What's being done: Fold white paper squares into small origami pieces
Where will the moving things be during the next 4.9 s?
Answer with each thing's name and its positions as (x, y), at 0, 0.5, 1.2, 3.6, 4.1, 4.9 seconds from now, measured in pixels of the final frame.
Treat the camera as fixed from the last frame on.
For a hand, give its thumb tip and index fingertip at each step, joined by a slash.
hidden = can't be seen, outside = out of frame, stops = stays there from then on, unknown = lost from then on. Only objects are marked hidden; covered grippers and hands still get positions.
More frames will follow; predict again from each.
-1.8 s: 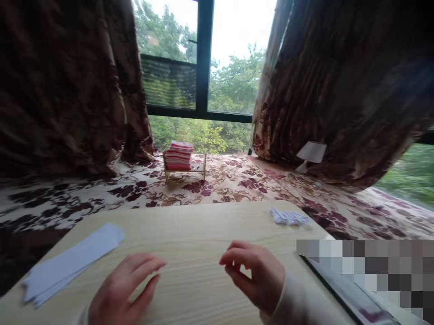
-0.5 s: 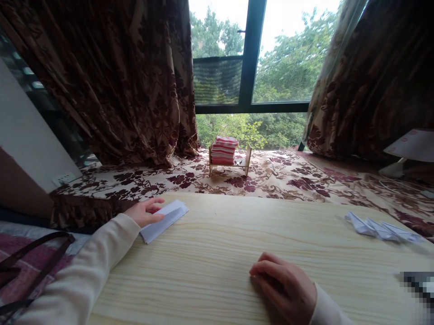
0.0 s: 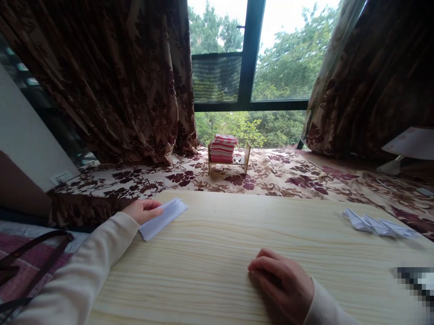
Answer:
white paper sheet: (165, 208) (159, 195) outside outside outside outside
left hand: (164, 210)/(163, 207) (162, 200)/(161, 202) (265, 307)/(263, 324) (248, 282)/(265, 297) (263, 307)/(262, 299) (241, 276)/(239, 269)
right hand: (255, 273)/(249, 276) (256, 274)/(249, 276) (281, 293)/(267, 272) (285, 318)/(259, 319) (281, 315)/(256, 313) (280, 312)/(258, 290)

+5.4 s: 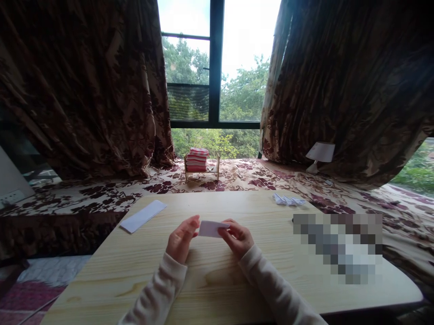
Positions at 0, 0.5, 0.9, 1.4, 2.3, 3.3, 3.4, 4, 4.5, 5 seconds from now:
white paper sheet: (213, 229) (213, 234) (212, 235) (214, 238) (215, 239) stops
left hand: (196, 221)/(200, 218) (208, 232)/(211, 238) (207, 232)/(206, 243) (210, 235)/(209, 246) (211, 236)/(212, 242) (208, 235)/(209, 226) (208, 235)/(209, 229) (209, 234)/(207, 230) (207, 234)/(207, 235) (208, 234)/(206, 235)
right hand: (219, 230)/(215, 230) (216, 232)/(213, 234) (219, 233)/(219, 218) (220, 234)/(215, 226) (220, 234)/(216, 226) (220, 231)/(218, 234) stops

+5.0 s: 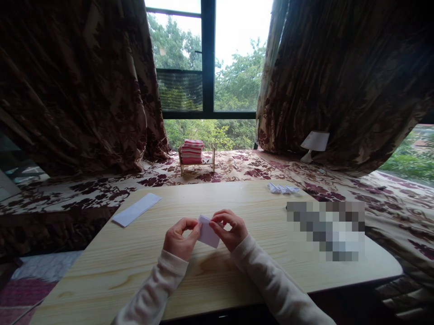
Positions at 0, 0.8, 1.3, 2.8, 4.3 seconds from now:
white paper sheet: (208, 232) (209, 233) (212, 237) (217, 234) (214, 218)
left hand: (201, 225)/(200, 226) (201, 224)/(198, 225) (204, 228)/(204, 229) (211, 230)/(215, 239) (202, 224)/(204, 230)

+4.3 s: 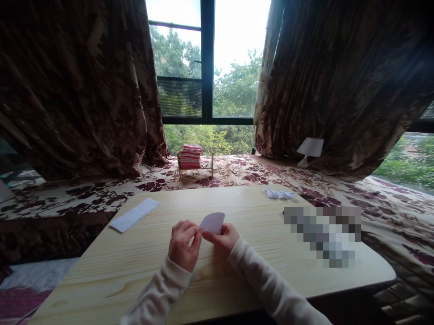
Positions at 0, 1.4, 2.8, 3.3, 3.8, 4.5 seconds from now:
white paper sheet: (212, 224) (205, 221) (209, 229) (206, 233) (206, 240) (206, 240)
left hand: (201, 229)/(203, 236) (206, 231)/(208, 235) (204, 230)/(203, 240) (205, 234)/(208, 232) (203, 236)/(207, 237) (200, 241)/(208, 230)
right hand: (204, 233)/(201, 232) (207, 226)/(210, 235) (216, 216)/(217, 227) (210, 229)/(208, 227) (211, 236)/(206, 237) (212, 237)/(208, 240)

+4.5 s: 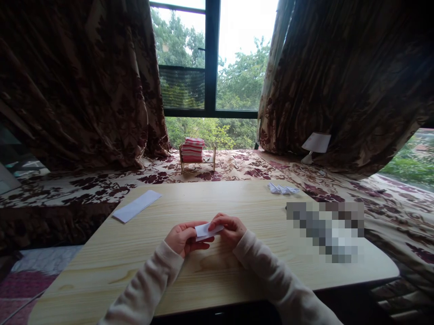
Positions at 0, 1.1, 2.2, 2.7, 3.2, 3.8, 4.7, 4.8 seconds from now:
left hand: (201, 233)/(209, 223) (200, 234)/(209, 224) (206, 225)/(205, 219) (208, 225)/(208, 219) (207, 224)/(209, 223) (208, 226)/(210, 229) (209, 228)/(209, 237) (210, 229)/(208, 239)
right hand: (213, 229)/(209, 232) (211, 229)/(210, 233) (214, 215)/(214, 223) (213, 216)/(214, 223) (211, 222)/(217, 227) (208, 225)/(211, 228) stops

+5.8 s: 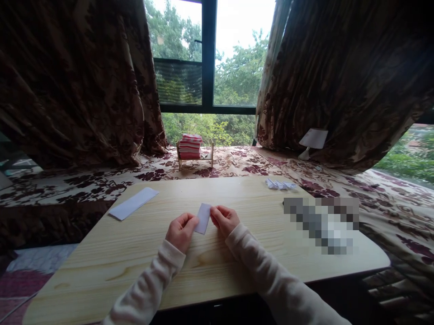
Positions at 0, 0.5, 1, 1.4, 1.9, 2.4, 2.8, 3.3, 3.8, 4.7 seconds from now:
left hand: (199, 217)/(198, 226) (201, 217)/(202, 227) (204, 221)/(206, 228) (204, 221)/(205, 229) (204, 221)/(206, 228) (202, 216)/(209, 213) (201, 216)/(208, 212) (202, 217)/(207, 215) (205, 220)/(209, 221) (205, 214)/(207, 223)
right hand: (211, 206)/(212, 219) (213, 205)/(213, 218) (219, 200)/(215, 205) (217, 203)/(213, 209) (215, 203)/(213, 211) (211, 206)/(211, 211) (211, 207)/(211, 213) (209, 211)/(210, 213) (207, 216)/(206, 219) (208, 213)/(208, 216)

